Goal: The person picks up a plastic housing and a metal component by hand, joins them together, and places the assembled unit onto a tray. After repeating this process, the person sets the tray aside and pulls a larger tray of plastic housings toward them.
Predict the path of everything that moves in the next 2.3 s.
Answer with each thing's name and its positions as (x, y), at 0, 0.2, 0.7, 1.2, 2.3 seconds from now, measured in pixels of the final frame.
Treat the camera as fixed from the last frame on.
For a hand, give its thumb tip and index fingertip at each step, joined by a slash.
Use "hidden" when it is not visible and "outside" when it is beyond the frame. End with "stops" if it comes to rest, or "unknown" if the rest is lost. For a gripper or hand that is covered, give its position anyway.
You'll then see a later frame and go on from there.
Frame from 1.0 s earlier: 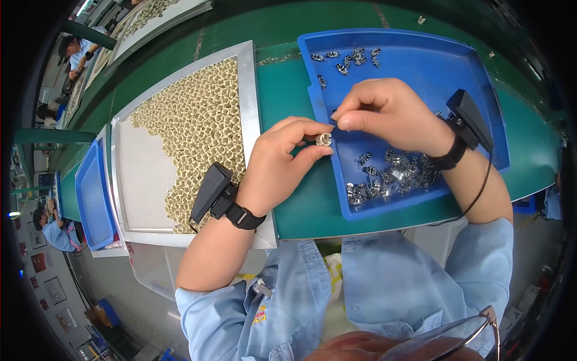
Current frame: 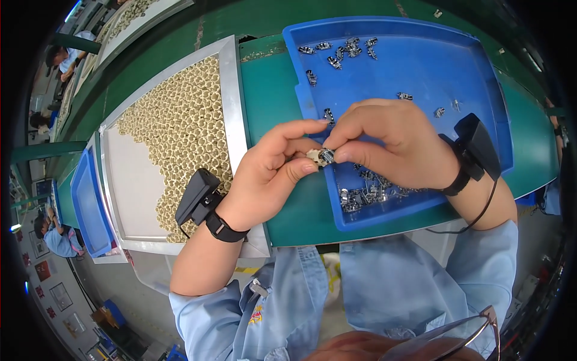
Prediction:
small beige plastic housing: (317, 157) (317, 157) (318, 163) (318, 160) (317, 136)
left hand: (313, 162)/(321, 123) (314, 163)/(321, 122) (315, 166)/(323, 121) (314, 165)/(322, 116) (310, 147)/(298, 91)
right hand: (343, 155)/(335, 145) (341, 157)/(336, 146) (338, 165)/(333, 157) (341, 160)/(338, 149) (330, 137)/(315, 113)

